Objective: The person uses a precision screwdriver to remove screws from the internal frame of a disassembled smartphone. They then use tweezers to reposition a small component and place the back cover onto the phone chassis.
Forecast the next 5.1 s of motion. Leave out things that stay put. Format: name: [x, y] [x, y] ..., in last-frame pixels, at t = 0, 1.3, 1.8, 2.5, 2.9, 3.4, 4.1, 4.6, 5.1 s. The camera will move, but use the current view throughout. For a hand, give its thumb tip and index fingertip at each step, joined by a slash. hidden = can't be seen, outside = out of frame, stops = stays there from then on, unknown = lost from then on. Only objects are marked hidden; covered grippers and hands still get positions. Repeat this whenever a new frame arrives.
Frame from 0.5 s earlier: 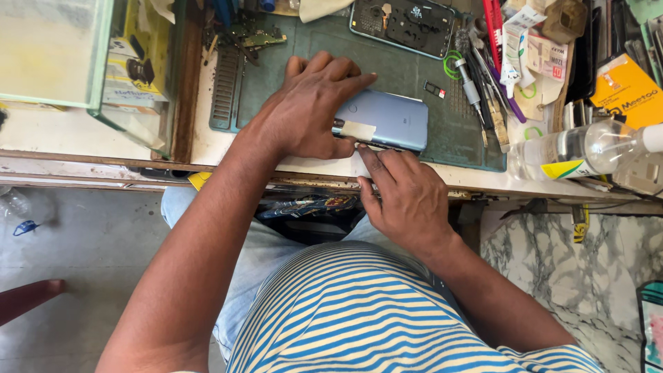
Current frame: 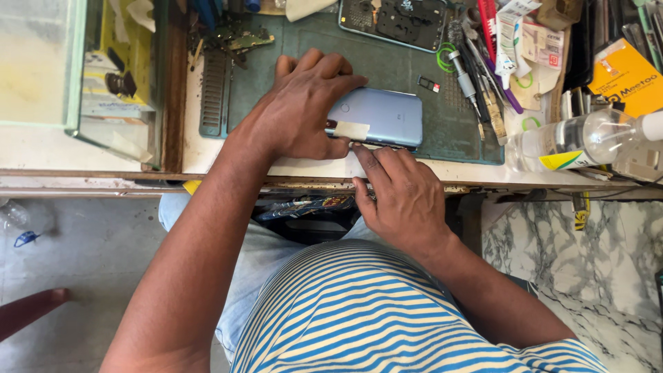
metal tweezers: hidden hidden [557, 43] [412, 186] [395, 184] stops
right hand: [355, 183]/[358, 145] [497, 58]/[497, 48] [598, 14]/outside [380, 168]/[385, 156] [367, 163]/[377, 160] stops

